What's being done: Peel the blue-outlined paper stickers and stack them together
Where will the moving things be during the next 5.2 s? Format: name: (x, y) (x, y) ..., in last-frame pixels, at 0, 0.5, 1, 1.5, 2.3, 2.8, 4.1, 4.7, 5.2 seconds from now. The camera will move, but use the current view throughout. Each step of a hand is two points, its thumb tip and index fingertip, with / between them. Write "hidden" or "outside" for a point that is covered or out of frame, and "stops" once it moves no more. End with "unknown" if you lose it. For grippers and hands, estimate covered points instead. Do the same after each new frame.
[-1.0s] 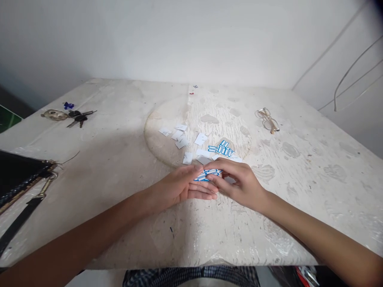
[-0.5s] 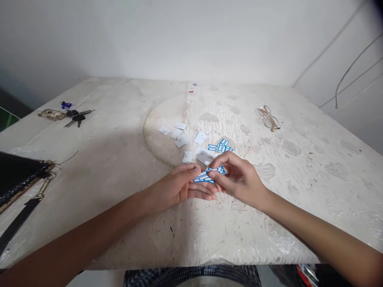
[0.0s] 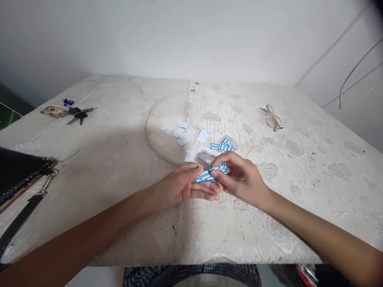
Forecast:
bunch of blue-outlined stickers: (209, 174) (208, 175) (203, 178) (204, 176) (199, 170) (202, 180) (208, 173) stops
left hand: (206, 166)/(218, 179) (205, 166)/(217, 174) (207, 168)/(216, 175) (207, 166)/(214, 177) (199, 161)/(206, 169) (201, 168)/(207, 177) (203, 166)/(212, 179) (209, 177)/(210, 173) (208, 181)/(205, 169)
right hand: (213, 173)/(213, 169) (214, 171)/(214, 170) (214, 174)/(204, 170) (212, 179)/(204, 168) (216, 175)/(204, 159) (213, 179)/(198, 170) (212, 175)/(208, 168) (213, 171)/(208, 166) (214, 172)/(212, 166)

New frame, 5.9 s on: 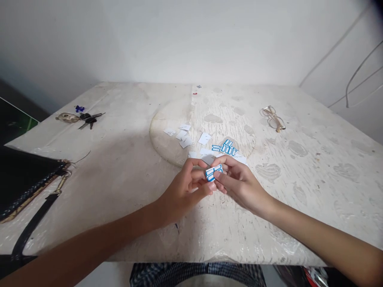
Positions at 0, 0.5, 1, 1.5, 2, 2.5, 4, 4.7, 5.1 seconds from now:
bunch of blue-outlined stickers: (214, 172) (207, 171) (205, 172) (205, 174) (201, 177) (198, 178) (202, 186) (201, 186) (199, 174)
left hand: (215, 182)/(209, 173) (208, 176)/(207, 169) (207, 179)/(209, 169) (207, 182)/(207, 173) (198, 170)/(201, 173) (197, 182)/(198, 172) (196, 186)/(199, 189) (197, 186)/(201, 191) (195, 172)/(197, 173)
right hand: (214, 173)/(214, 169) (212, 181)/(206, 167) (214, 176)/(206, 164) (214, 173)/(208, 167) (211, 172)/(207, 172) (207, 180)/(201, 168) (209, 189)/(201, 185) (212, 187)/(198, 186) (210, 175)/(203, 173)

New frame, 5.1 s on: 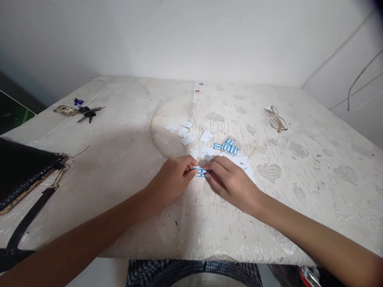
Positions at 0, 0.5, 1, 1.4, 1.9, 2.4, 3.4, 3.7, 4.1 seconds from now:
second bunch of blue-outlined stickers: (227, 147) (223, 146) (225, 145) (224, 146) (217, 169) (218, 177) (209, 170) (211, 164) (209, 165)
left hand: (196, 169)/(198, 171) (196, 165)/(197, 160) (196, 165)/(197, 161) (199, 162)/(201, 155) (204, 168)/(203, 170) (206, 171)/(205, 175) (204, 170)/(202, 171) (201, 164)/(199, 164) (204, 165)/(198, 164)
right hand: (211, 173)/(204, 171) (232, 150)/(220, 141) (232, 148)/(223, 145) (230, 147)/(220, 142) (216, 170)/(208, 155) (213, 178)/(206, 159) (216, 168)/(209, 166) (219, 161)/(215, 158) (217, 163)/(208, 160)

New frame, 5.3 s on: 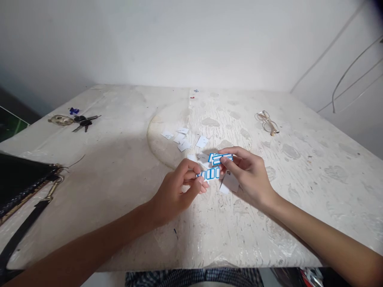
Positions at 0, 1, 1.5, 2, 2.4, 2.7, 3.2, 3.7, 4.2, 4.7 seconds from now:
second bunch of blue-outlined stickers: (214, 167) (213, 174) (216, 173) (216, 176) (215, 177) (207, 178) (202, 177) (201, 181) stops
left hand: (204, 179)/(199, 177) (205, 170)/(205, 178) (210, 179)/(211, 178) (211, 176)/(212, 183) (211, 180)/(212, 186) (200, 178)/(198, 184) (193, 176)/(191, 178) (193, 162)/(192, 155) (192, 160)/(194, 146) (193, 158)/(195, 151)
right hand: (221, 158)/(219, 155) (217, 172)/(211, 172) (218, 171)/(211, 170) (215, 178)/(206, 175) (216, 178)/(206, 178) (214, 179)/(205, 177) (209, 175)/(201, 170) (210, 164)/(203, 154) (211, 166)/(199, 150) (213, 165)/(199, 148)

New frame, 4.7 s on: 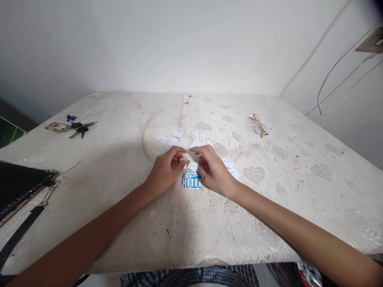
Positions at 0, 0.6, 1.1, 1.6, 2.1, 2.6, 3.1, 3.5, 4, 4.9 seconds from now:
small white-backed sticker piece: (184, 159) (177, 160) (188, 161) (188, 174) (190, 178) (191, 170) (191, 178) hidden hidden hidden
small white-backed sticker piece: (193, 165) (198, 170) (201, 167) (198, 177) (193, 179) (195, 172) (195, 177) hidden hidden hidden
bunch of white paper pieces: (229, 166) (229, 166) (229, 166) (229, 166) (229, 166) (229, 166) (229, 166) (229, 166) (214, 169) (213, 162)
left hand: (186, 161)/(187, 154) (185, 159)/(183, 150) (189, 164)/(186, 149) (195, 175)/(197, 178) (194, 180)/(195, 170) (190, 171)/(193, 167) (187, 182)/(187, 185) (187, 171)/(185, 174) (188, 172)/(187, 175) (190, 173)/(191, 177)
right hand: (204, 167)/(190, 152) (205, 164)/(196, 169) (206, 164)/(199, 163) (208, 174)/(191, 176) (199, 183)/(189, 179) (202, 177)/(194, 167) (205, 174)/(198, 169) (217, 177)/(211, 156) (216, 172)/(207, 163) (209, 161)/(207, 156)

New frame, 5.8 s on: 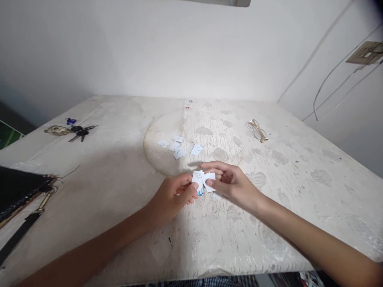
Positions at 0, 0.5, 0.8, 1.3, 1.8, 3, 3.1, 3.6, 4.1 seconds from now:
bunch of white paper pieces: (203, 181) (203, 181) (205, 186) (205, 190) (203, 188) (205, 181) (205, 181) (206, 179) (205, 184)
left hand: (199, 184)/(198, 195) (202, 185)/(200, 192) (206, 192)/(204, 199) (203, 184)/(202, 192) (201, 180)/(201, 192) (199, 176)/(205, 185) (199, 176)/(205, 185) (201, 178)/(208, 187) (202, 180)/(204, 189)
right hand: (207, 182)/(200, 168) (209, 178)/(208, 170) (206, 182)/(204, 171) (200, 192)/(204, 188) (204, 193)/(198, 184) (211, 183)/(202, 171) (211, 180)/(204, 170) (213, 180)/(203, 170) (211, 187)/(204, 183)

